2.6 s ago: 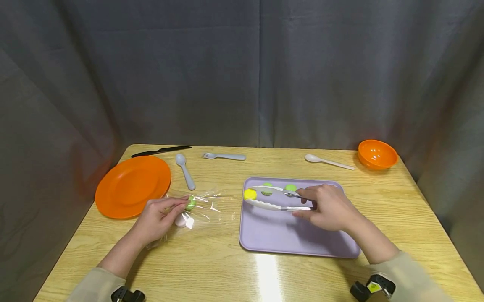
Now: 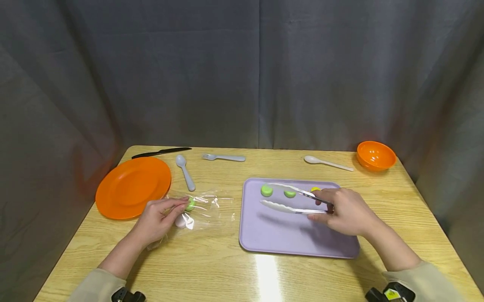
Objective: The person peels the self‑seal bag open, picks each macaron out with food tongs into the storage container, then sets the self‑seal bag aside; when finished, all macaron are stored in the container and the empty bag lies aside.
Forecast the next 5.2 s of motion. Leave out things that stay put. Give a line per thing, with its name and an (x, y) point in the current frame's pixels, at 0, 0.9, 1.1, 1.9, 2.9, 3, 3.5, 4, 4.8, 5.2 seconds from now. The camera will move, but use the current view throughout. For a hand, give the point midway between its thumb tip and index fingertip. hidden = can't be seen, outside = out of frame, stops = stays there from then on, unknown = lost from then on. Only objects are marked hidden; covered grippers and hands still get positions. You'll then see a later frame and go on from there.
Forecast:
white-tipped metal food tongs: (301, 202) (242, 208) (234, 209) (222, 211) (221, 213) (222, 213) (232, 211) (263, 210) (302, 217) (304, 219)
green macaron: (191, 205) (191, 205) (191, 205) (191, 205) (192, 202) (193, 202) (202, 203) (229, 199) (266, 207) (268, 209)
right hand: (308, 207) (252, 210) (244, 210) (235, 216) (230, 219) (231, 219) (247, 219) (272, 215) (307, 220) (308, 222)

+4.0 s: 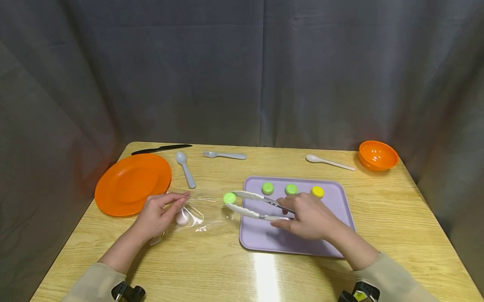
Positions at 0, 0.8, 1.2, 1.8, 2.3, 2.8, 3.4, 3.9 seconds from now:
white-tipped metal food tongs: (264, 209) (303, 217) (305, 219) (296, 211) (269, 205) (248, 206) (250, 208) (232, 212)
green macaron: (230, 198) (267, 206) stops
right hand: (273, 214) (309, 219) (309, 221) (302, 213) (274, 205) (257, 206) (258, 206) (242, 210)

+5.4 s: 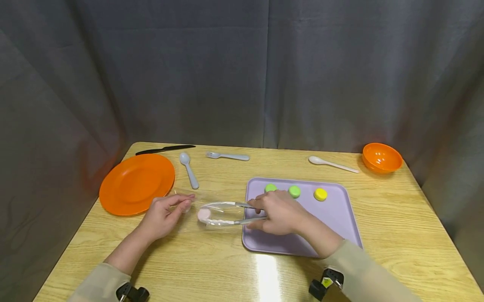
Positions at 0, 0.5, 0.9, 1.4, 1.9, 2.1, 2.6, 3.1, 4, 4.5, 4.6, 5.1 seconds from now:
white-tipped metal food tongs: (237, 214) (273, 211) (303, 213) (329, 215) (334, 222) (334, 222) (316, 211) (277, 208) (229, 208) (218, 210) stops
pale pink macaron: (204, 215) (237, 210) (266, 207) (292, 207) (298, 210) stops
right hand: (249, 214) (281, 211) (310, 215) (334, 218) (338, 223) (338, 223) (320, 213) (284, 208) (243, 211) (233, 214) stops

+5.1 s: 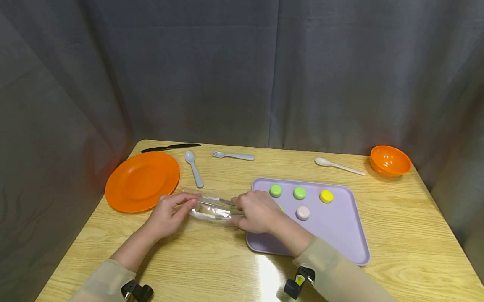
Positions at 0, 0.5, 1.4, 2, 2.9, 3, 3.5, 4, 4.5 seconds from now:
white-tipped metal food tongs: (222, 210) (233, 210) (281, 215) (332, 220) (365, 229) (364, 229) (385, 220) (402, 217) (398, 219)
pale pink macaron: hidden (204, 208) (246, 209) (295, 208) (329, 214) stops
left hand: (202, 198) (203, 196) (201, 196) (201, 197) (201, 197) (201, 197) (203, 200) (208, 209) (209, 211)
right hand: (234, 215) (246, 212) (288, 217) (337, 224) (367, 229) (368, 230) (384, 228) (397, 230) (396, 223)

